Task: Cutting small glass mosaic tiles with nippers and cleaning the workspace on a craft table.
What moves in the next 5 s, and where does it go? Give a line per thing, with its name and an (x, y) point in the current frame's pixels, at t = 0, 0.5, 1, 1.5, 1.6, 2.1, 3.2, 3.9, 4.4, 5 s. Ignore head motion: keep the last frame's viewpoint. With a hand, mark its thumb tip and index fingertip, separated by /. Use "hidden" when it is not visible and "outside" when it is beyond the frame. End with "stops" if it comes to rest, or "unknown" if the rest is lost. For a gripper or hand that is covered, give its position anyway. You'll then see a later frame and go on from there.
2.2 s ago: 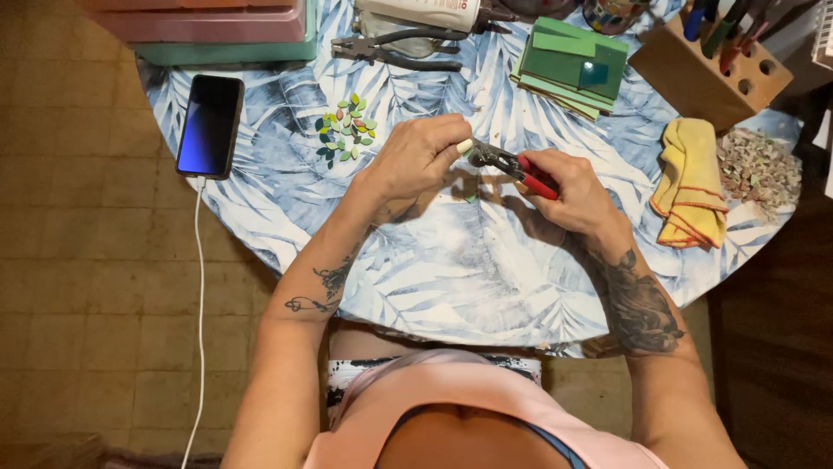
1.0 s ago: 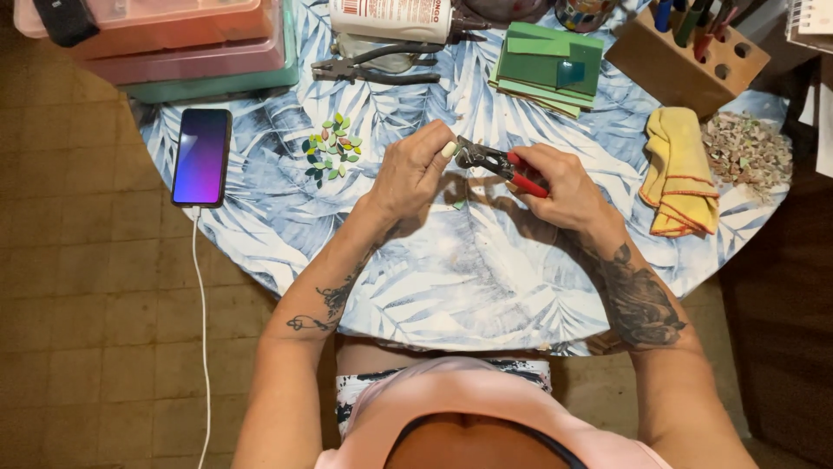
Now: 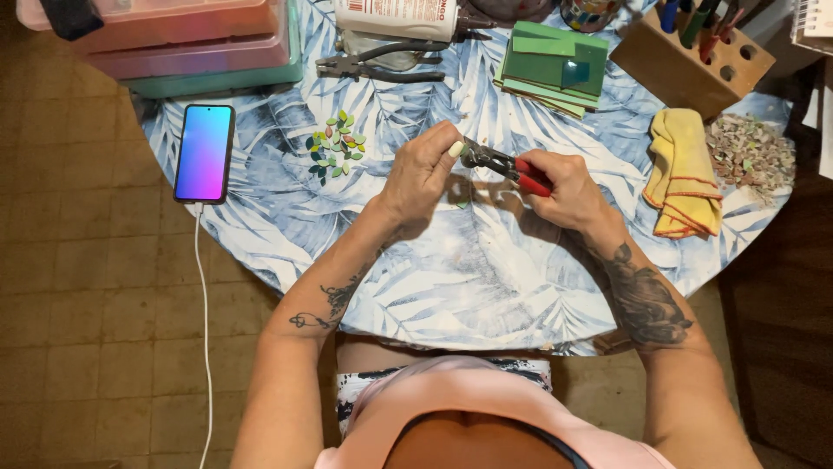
red-handled tile nippers: (501, 163) (502, 165) (501, 169) (502, 169) (504, 170) (504, 168) (509, 156) (531, 132) (536, 125) (534, 122)
left hand: (454, 141)/(457, 159) (459, 150)/(456, 160) (459, 155)/(456, 163) (460, 157)/(455, 164) (462, 156)/(455, 163) (459, 156)/(457, 163) (461, 148)/(460, 159) (439, 114)/(449, 104) (446, 130)/(446, 97) (431, 134)/(436, 111)
right hand: (525, 191)/(515, 170) (522, 194)/(514, 154) (522, 197)/(513, 163) (524, 198)/(514, 162) (525, 197)/(515, 160) (521, 196)/(515, 163) (524, 188)/(519, 151) (523, 157)/(522, 129) (525, 153)/(525, 125) (524, 151)/(522, 137)

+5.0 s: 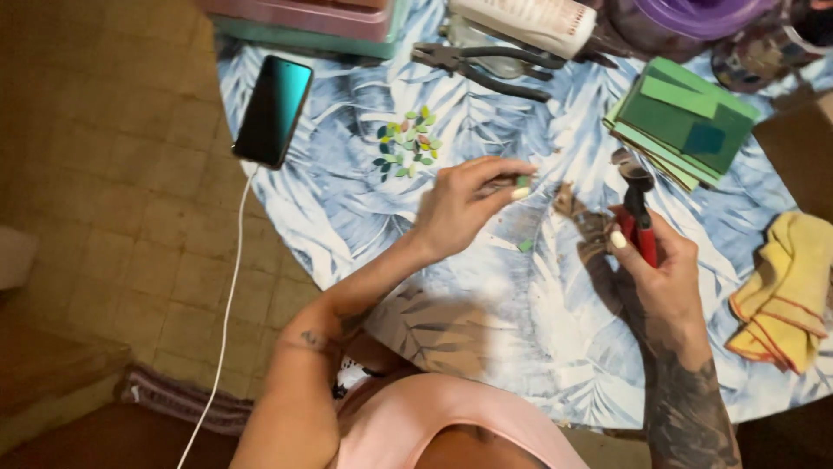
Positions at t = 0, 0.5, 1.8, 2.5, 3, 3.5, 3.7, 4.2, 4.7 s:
red-handled tile nippers: (638, 206) (634, 204) (667, 192) (658, 190) (657, 158) (640, 163) (630, 164) (636, 181) (629, 185)
small green glass tile: (523, 181) (347, 157) (364, 149) stops
small green glass tile: (526, 245) (526, 245) (526, 245) (552, 170) (580, 92) (579, 90) (578, 102) (581, 107) (576, 116)
left hand: (519, 191)/(533, 169) (347, 164)/(347, 147) (506, 227)/(516, 218) (534, 256)/(536, 255) (588, 122)/(609, 85) (586, 119)/(603, 81) (592, 129)/(604, 99) (581, 131)/(592, 112) (577, 125)/(587, 116)
right hand: (614, 235)/(616, 215) (603, 229)/(607, 225) (640, 225)/(635, 205) (632, 225)/(625, 208) (650, 198)/(666, 153) (634, 205)/(650, 165) (625, 210)/(642, 167) (620, 213)/(633, 178) (615, 223)/(628, 184)

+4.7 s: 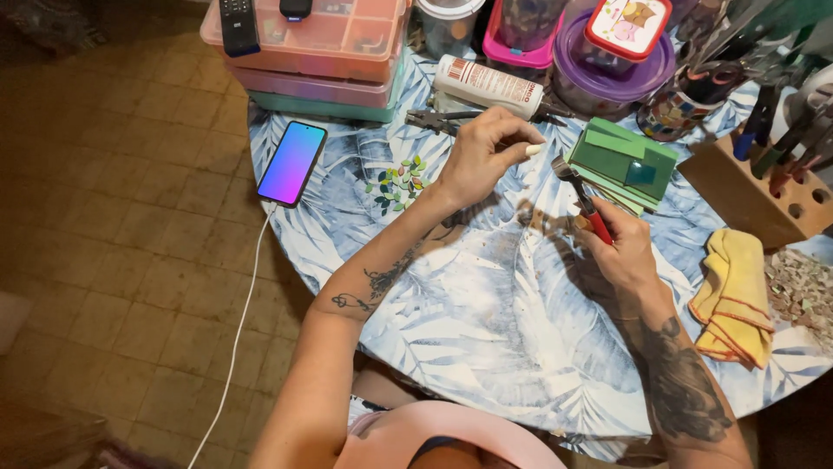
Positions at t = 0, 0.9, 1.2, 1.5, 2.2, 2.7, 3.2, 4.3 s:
red-handled tile nippers: (584, 201) (581, 204) (572, 204) (573, 204) (572, 210) stops
small green glass tile: (537, 150) (535, 162) (544, 172) (546, 175) (545, 187) stops
left hand: (532, 145)/(538, 136) (537, 152)/(547, 140) (547, 163)/(551, 154) (547, 166)/(549, 158) (541, 177)/(547, 180) (542, 177)/(553, 182) (538, 177)/(549, 182) (544, 180)/(532, 195)
right hand: (579, 233)/(584, 200) (579, 236)/(586, 204) (575, 239)/(583, 205) (577, 241)/(585, 203) (582, 249)/(584, 213) (583, 248)/(585, 213) (587, 247)/(585, 222) (584, 251)/(586, 224)

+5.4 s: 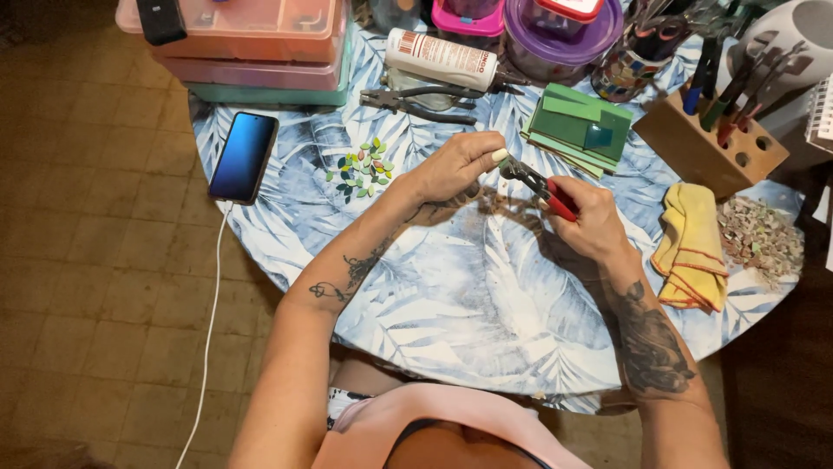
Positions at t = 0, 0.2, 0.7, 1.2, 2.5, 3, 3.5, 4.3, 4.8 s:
left hand: (503, 151)/(494, 166) (499, 151)/(497, 165) (494, 164)/(510, 165) (495, 170)/(506, 172) (505, 160)/(510, 165) stops

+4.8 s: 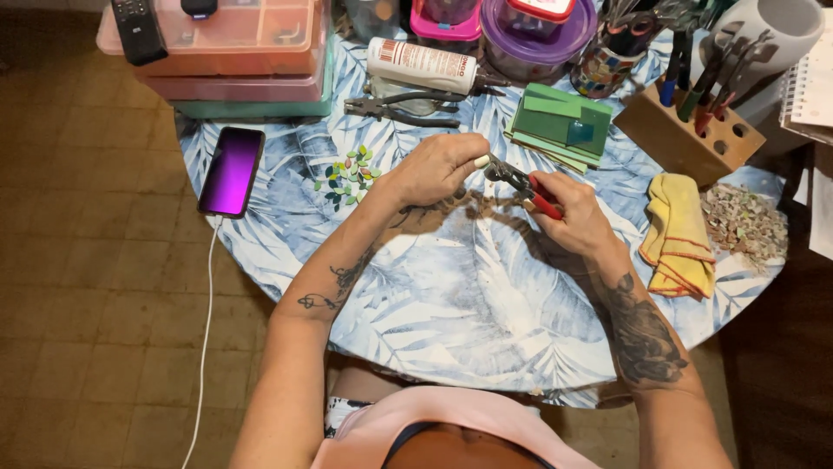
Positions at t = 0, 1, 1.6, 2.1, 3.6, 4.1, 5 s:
red-handled tile nippers: (521, 182) (532, 177) (516, 185) (512, 197) stops
small green glass tile: hidden hidden (479, 163) (473, 185) (483, 178) (480, 179) (475, 179)
left hand: (483, 160)/(488, 165) (486, 157)/(478, 170) (480, 151)/(481, 157) (476, 174)/(484, 178) (479, 176)/(476, 185) (476, 172)/(471, 184) (472, 169)/(466, 184)
right hand: (536, 214)/(529, 180) (544, 211)/(538, 176) (532, 219)/(525, 183) (527, 228)/(516, 191) (536, 224)/(525, 192) (532, 226)/(522, 190) (530, 218)/(521, 188)

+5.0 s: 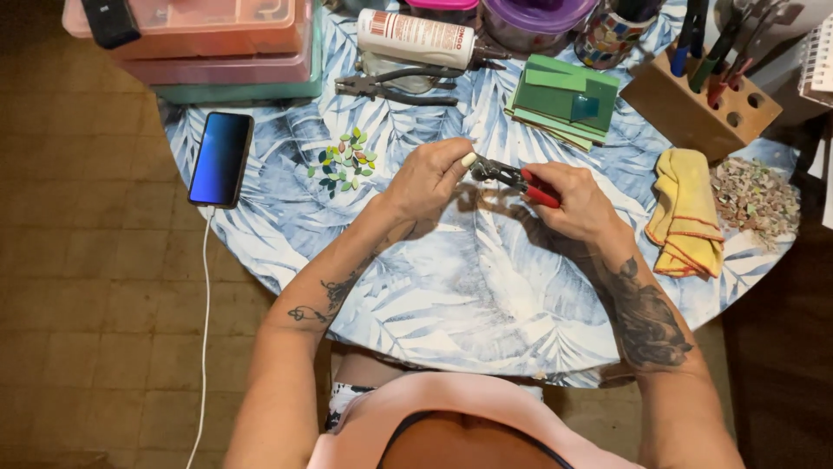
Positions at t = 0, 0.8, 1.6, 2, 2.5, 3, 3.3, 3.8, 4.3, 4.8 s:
left hand: (470, 154)/(464, 170) (468, 163)/(471, 172) (466, 154)/(465, 169) (469, 155)/(466, 168) (468, 157)/(467, 169) (459, 170)/(471, 171) (464, 154)/(466, 166) (470, 160)/(468, 167) (467, 157)/(467, 165) (464, 155)/(464, 164)

